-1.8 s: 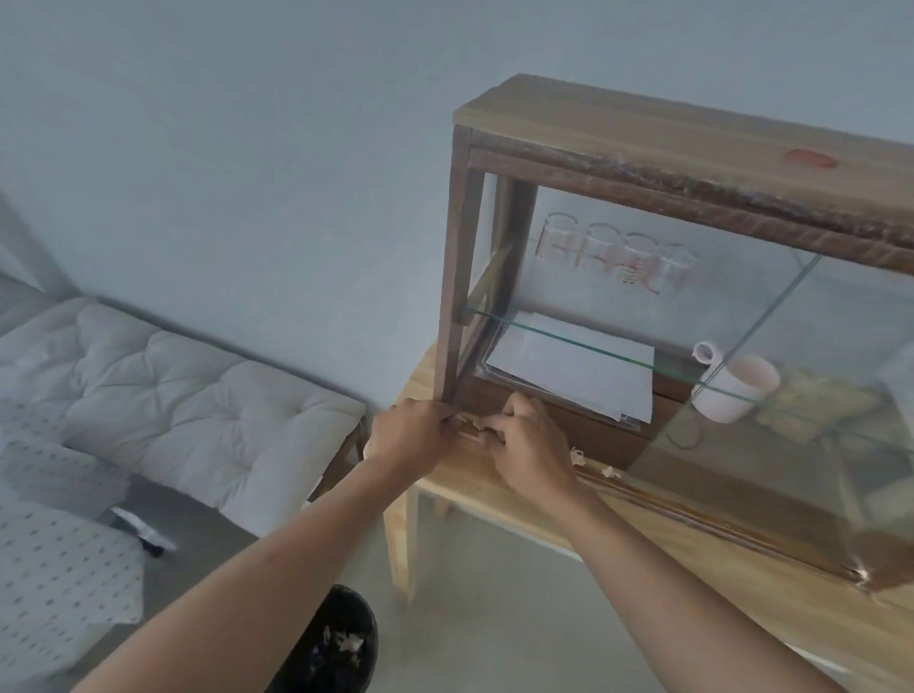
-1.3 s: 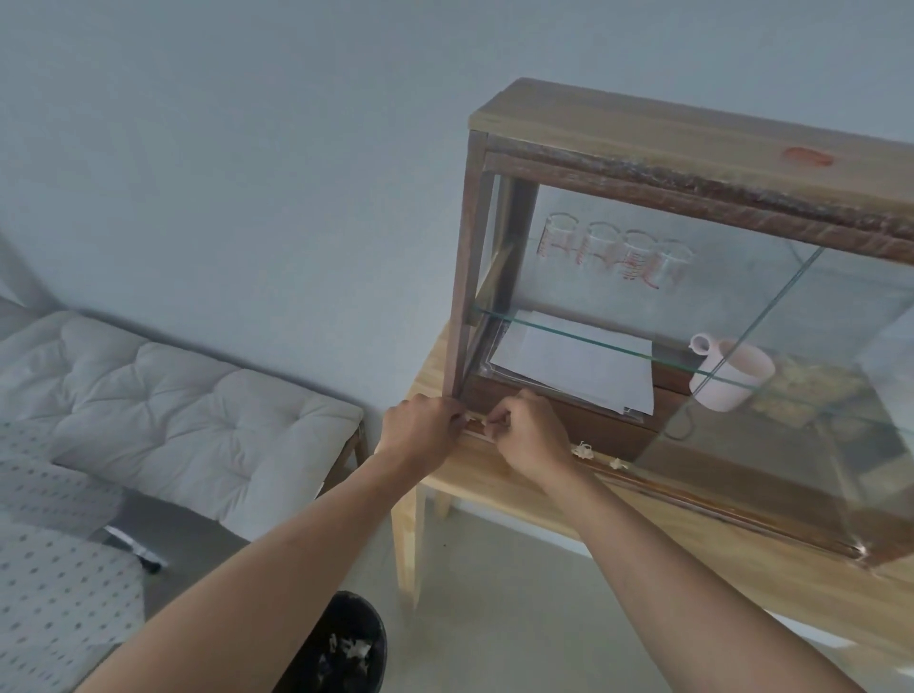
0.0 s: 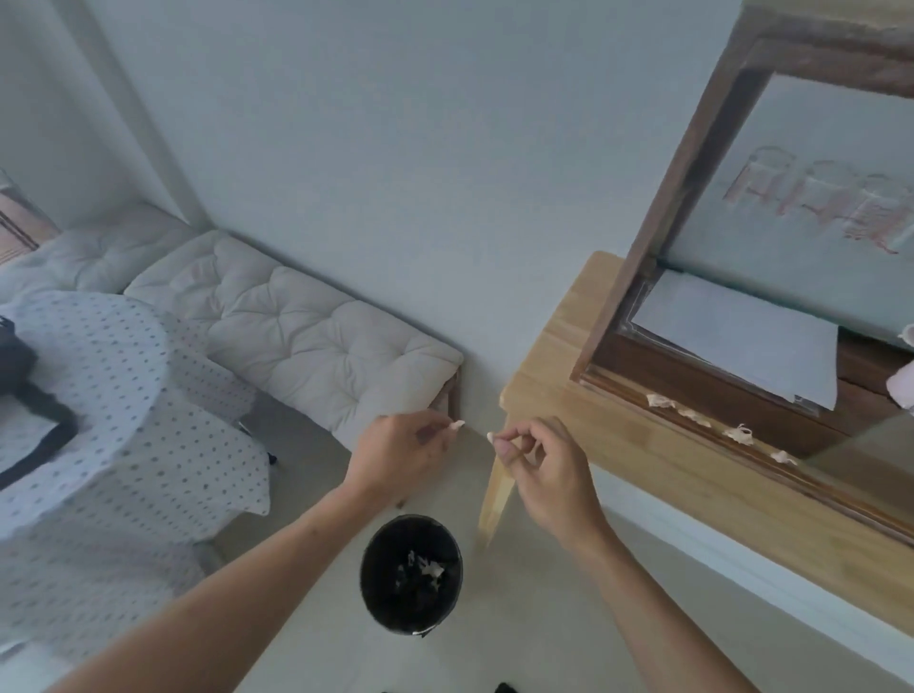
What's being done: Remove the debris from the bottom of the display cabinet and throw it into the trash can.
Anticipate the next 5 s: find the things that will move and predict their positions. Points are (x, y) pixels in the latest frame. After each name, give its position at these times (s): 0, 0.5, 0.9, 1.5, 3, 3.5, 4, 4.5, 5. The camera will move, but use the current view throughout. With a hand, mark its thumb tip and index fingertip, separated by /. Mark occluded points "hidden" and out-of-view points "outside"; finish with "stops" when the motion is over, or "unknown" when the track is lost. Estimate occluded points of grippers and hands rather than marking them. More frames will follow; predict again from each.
small pale debris scrap: (457, 424) (400, 503) (398, 549) hidden hidden hidden hidden hidden hidden
small pale debris scrap: (490, 436) (428, 511) (420, 556) hidden hidden hidden hidden hidden hidden
crumpled pale debris scrap: (658, 402) (658, 402) (658, 402) (658, 402) (658, 402) (660, 401) (596, 396) (424, 455) (365, 527)
small pale debris scrap: (693, 416) (693, 416) (693, 416) (693, 416) (693, 416) (692, 414) (644, 414) (474, 471) (413, 546)
left hand: (457, 427)/(455, 426) (398, 507)/(401, 509) (397, 549)/(398, 555) (388, 560)/(388, 543) (660, 411)/(671, 382) (658, 402)/(659, 389) (601, 399)/(603, 392) (429, 456)/(427, 457) (365, 526)/(365, 525)
right hand: (497, 441)/(502, 446) (433, 516)/(437, 519) (424, 557)/(426, 562) (432, 566)/(436, 554) (699, 423)/(702, 402) (696, 420)/(695, 423) (651, 422)/(650, 424) (479, 475)/(482, 478) (416, 545)/(419, 551)

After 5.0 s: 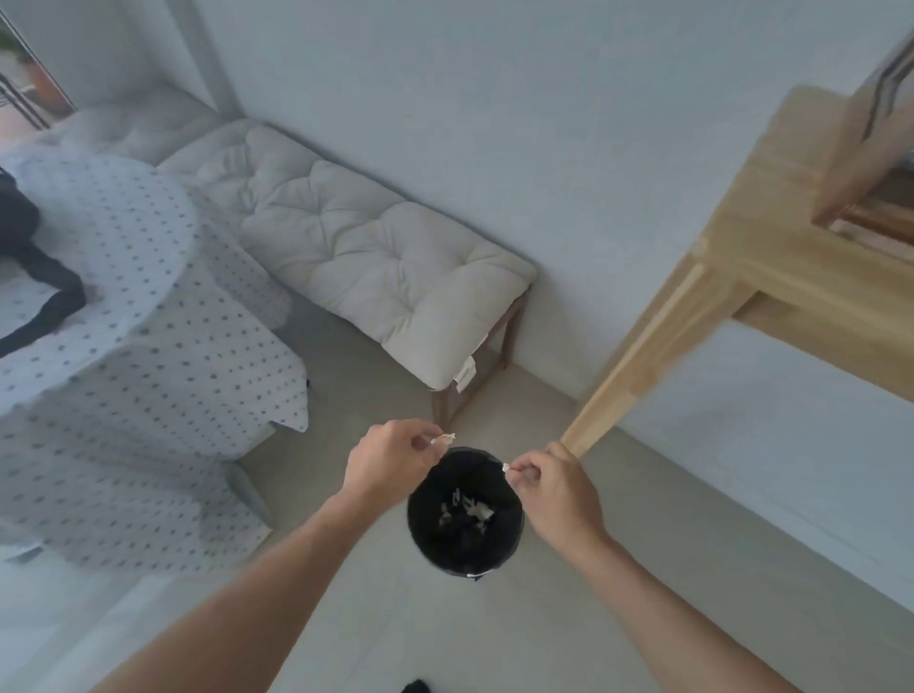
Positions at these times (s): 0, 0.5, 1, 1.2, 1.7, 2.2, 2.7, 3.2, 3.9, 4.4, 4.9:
crumpled pale debris scrap: (444, 439) (441, 500) hidden hidden hidden hidden hidden hidden hidden hidden hidden
small pale debris scrap: (506, 467) (471, 502) hidden hidden hidden hidden hidden hidden hidden hidden hidden
curly white debris scrap: outside outside outside outside outside outside outside outside (875, 285) (534, 356) (445, 468)
small pale debris scrap: outside outside outside outside outside outside outside outside outside (595, 356) (494, 476)
left hand: (447, 436)/(444, 436) (441, 505)/(440, 478) (467, 473)/(457, 440) (522, 451)/(505, 409) (832, 376)/(777, 306) outside outside outside (876, 284)/(852, 292) (526, 360)/(524, 361) (437, 467)/(439, 469)
right hand: (510, 467)/(513, 474) (478, 498)/(486, 490) (532, 495)/(542, 476) (604, 473)/(615, 452) outside outside outside outside outside (604, 353)/(612, 367) (498, 472)/(502, 478)

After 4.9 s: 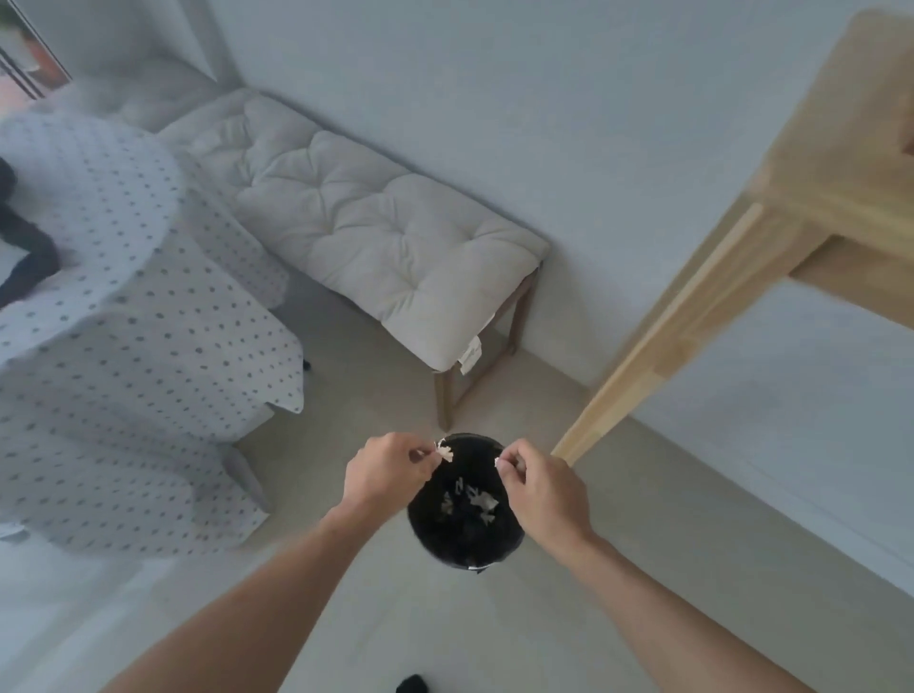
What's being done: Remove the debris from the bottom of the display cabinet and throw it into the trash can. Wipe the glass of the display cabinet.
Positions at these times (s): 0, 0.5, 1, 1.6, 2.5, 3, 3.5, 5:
left hand: (435, 450)/(437, 453) (454, 493)/(447, 460) (493, 438)/(468, 387) outside/(881, 2) outside outside outside outside
right hand: (503, 457)/(507, 464) (497, 481)/(502, 463) (581, 458)/(592, 425) outside unknown

